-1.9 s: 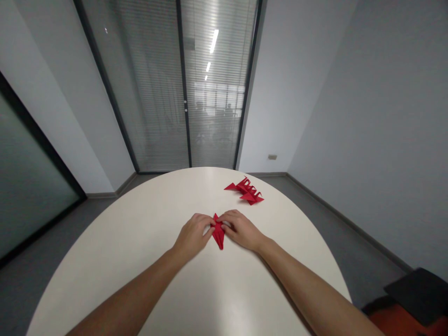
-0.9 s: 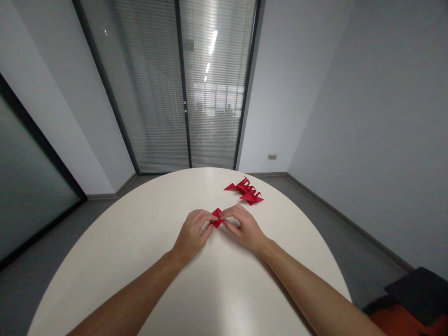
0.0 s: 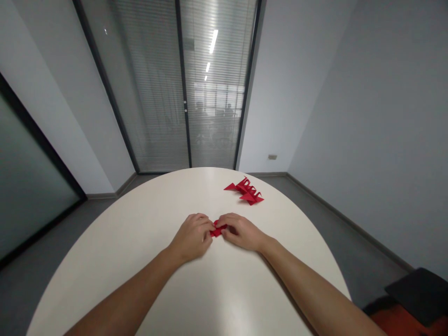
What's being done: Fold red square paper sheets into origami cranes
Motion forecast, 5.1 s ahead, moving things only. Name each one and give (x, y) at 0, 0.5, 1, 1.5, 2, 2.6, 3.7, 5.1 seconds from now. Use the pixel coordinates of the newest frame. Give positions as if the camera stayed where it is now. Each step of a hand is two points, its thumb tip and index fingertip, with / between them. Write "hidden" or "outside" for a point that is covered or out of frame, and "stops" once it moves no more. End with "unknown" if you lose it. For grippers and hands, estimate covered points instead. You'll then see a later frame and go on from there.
left hand: (209, 233)/(217, 234) (213, 232)/(219, 230) (208, 232)/(215, 234) (212, 233)/(216, 230) (213, 230)/(217, 229) (212, 229)/(216, 215) (215, 230)/(218, 227) (214, 230)/(218, 227)
right hand: (225, 232)/(216, 230) (227, 231)/(219, 234) (231, 232)/(217, 232) (231, 236)/(216, 224) (226, 230)/(218, 225) (224, 225)/(222, 218) (224, 227)/(218, 222) (224, 230)/(218, 225)

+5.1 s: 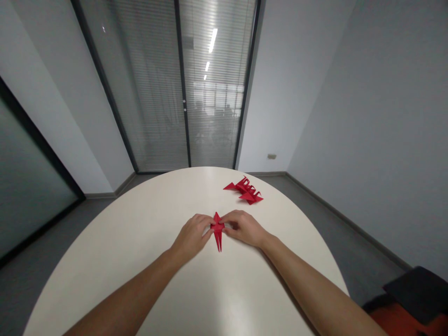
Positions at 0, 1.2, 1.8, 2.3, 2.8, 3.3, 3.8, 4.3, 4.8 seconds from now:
red origami paper crane: (218, 228) (217, 227) (218, 224) (217, 220) (219, 220) (219, 218) (217, 220) (216, 226) (221, 218)
left hand: (214, 229)/(217, 226) (211, 226)/(219, 225) (212, 224)/(216, 224) (211, 221)/(215, 221) (210, 223)/(217, 217) (211, 222)/(215, 216) (208, 222)/(215, 214) stops
right hand: (224, 229)/(217, 224) (224, 224)/(219, 221) (226, 226)/(217, 222) (222, 224)/(215, 221) (223, 219)/(216, 217) (226, 217)/(217, 213) (226, 224)/(217, 213) (228, 232)/(217, 212) (223, 223)/(218, 211)

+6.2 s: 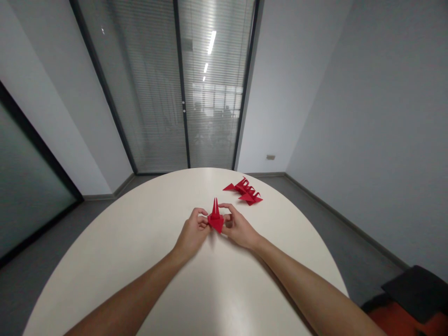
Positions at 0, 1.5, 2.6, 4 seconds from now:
left hand: (212, 225)/(207, 216) (213, 223)/(209, 219) (210, 223)/(209, 218) (212, 226)/(214, 224)
right hand: (216, 228)/(217, 209) (228, 214)/(222, 203) (225, 215)/(224, 212) (224, 215)/(222, 214)

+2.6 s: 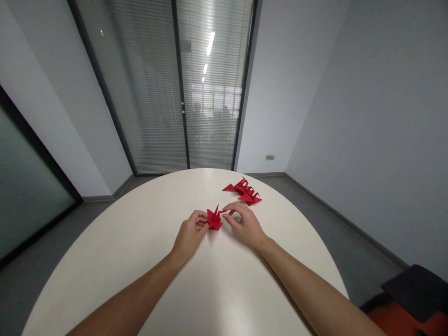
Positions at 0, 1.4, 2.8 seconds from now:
left hand: (209, 224)/(208, 219) (212, 226)/(214, 224) (212, 227)/(217, 225)

